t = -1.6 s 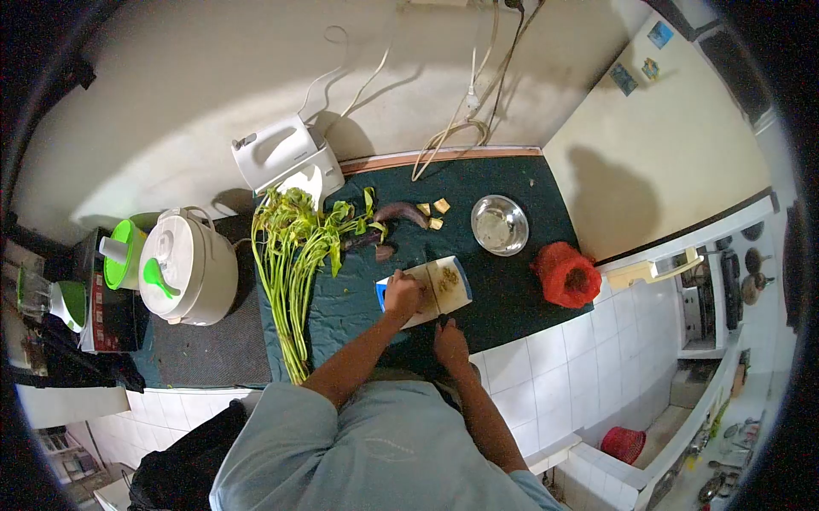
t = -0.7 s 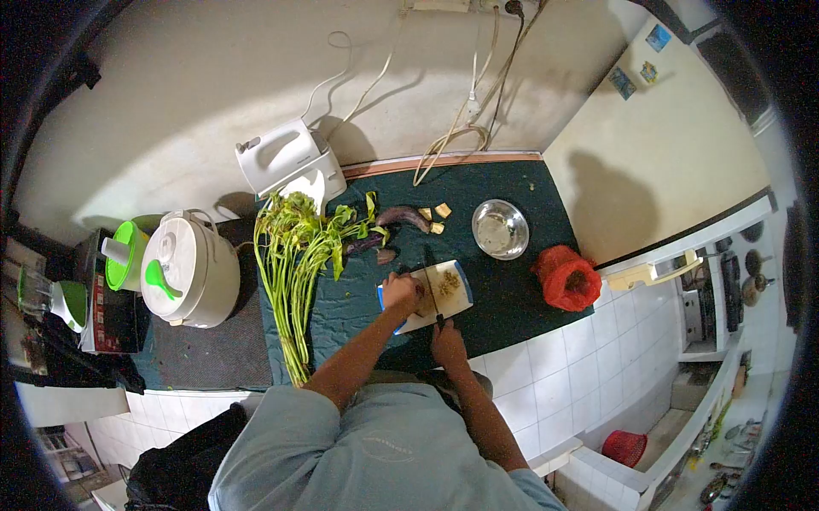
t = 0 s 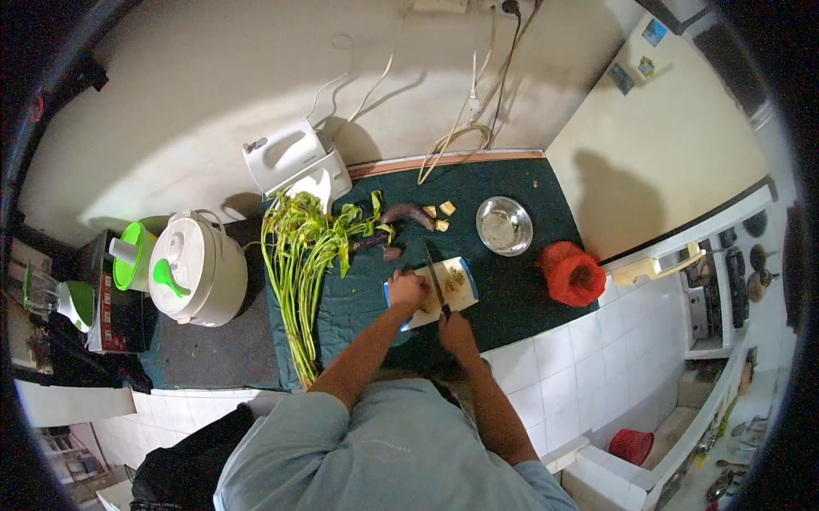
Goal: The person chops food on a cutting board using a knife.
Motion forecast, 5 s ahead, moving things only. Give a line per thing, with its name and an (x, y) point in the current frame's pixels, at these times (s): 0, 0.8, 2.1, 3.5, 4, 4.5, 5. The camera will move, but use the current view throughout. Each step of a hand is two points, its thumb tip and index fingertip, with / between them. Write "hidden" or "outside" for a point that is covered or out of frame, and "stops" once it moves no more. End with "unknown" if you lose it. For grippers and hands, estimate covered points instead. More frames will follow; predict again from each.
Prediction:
black-handled kitchen knife: (436, 285) (435, 284) (431, 291) (450, 295) (441, 296) (440, 292) (437, 289)
right hand: (440, 316)/(451, 318) (438, 313)/(448, 317) (437, 320)/(446, 323) (459, 330)/(470, 333) (443, 330)/(454, 336) (443, 322)/(453, 327) (442, 319)/(451, 323)

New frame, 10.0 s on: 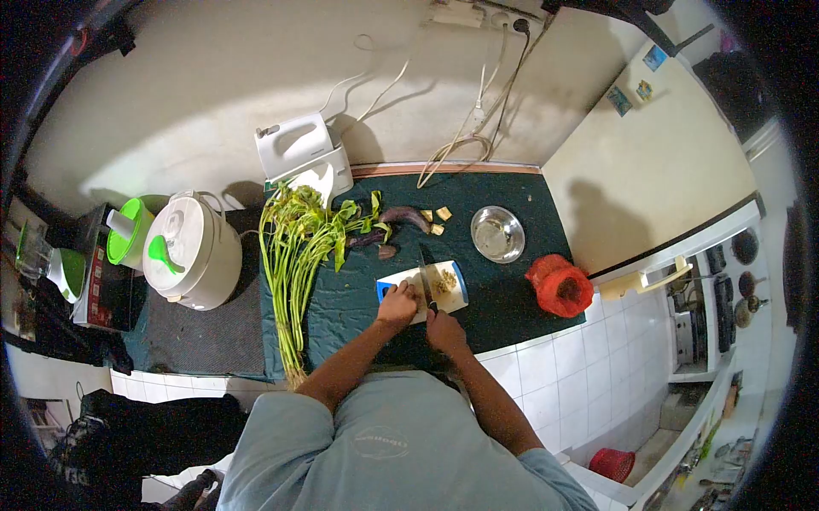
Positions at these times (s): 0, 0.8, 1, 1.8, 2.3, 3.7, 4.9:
left hand: (414, 305)/(414, 301) (402, 304)/(405, 297) (408, 306)/(408, 300) (412, 299)/(414, 296) (412, 294)/(415, 284) (413, 289)/(410, 275) (413, 292)/(406, 276)

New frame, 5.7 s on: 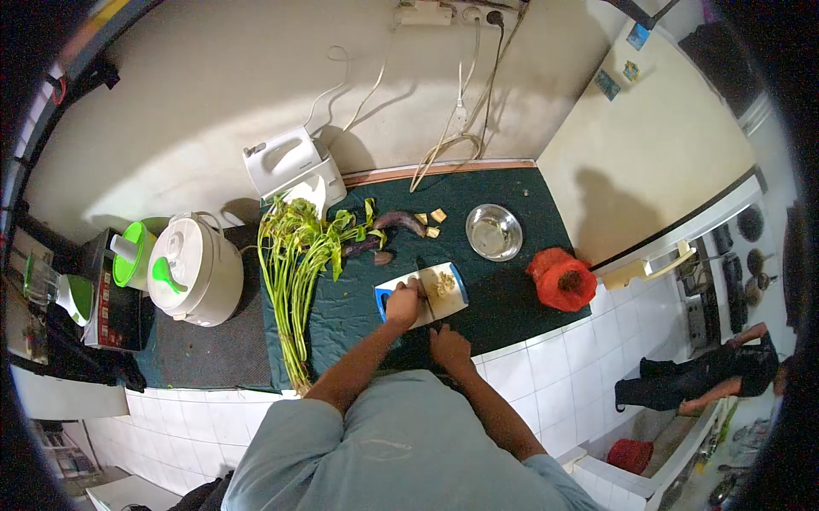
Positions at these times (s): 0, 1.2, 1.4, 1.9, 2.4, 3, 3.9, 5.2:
black-handled kitchen knife: (426, 300) (461, 335) (445, 334) (450, 324) (433, 303) (426, 292) (420, 288) (415, 297)
small piece of ginger: (421, 296) hidden hidden (414, 301) (413, 303) (413, 301) (408, 303) (405, 303)
left hand: (417, 296)/(413, 286) (416, 287)/(416, 279) (402, 294)/(403, 286) (412, 303)/(411, 300) (409, 306)/(415, 300) (410, 300)/(407, 297) (401, 309)/(404, 305) (399, 310)/(405, 304)
right hand: (429, 334)/(444, 334) (468, 369)/(479, 364) (456, 368)/(467, 364) (458, 356)/(471, 353) (441, 334)/(452, 339) (432, 319)/(442, 324) (426, 318)/(436, 322) (429, 326)/(432, 332)

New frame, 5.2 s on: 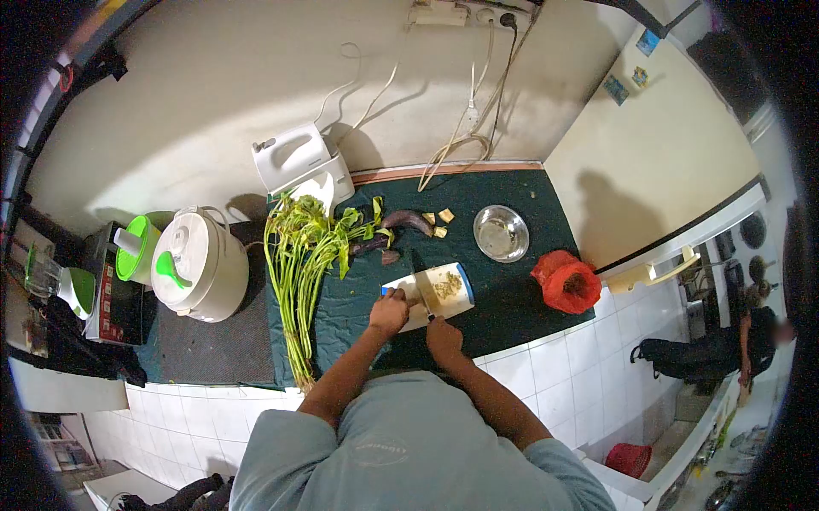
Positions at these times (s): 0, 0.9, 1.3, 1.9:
black-handled kitchen knife: (422, 296) (420, 289) (422, 298) (429, 313)
left hand: (406, 309)/(412, 303) (406, 315)/(412, 308) (401, 321)/(405, 312) (394, 311)/(383, 310)
right hand: (436, 326)/(438, 332) (433, 321)/(438, 324) (433, 329)/(441, 333) (446, 341)/(457, 339)

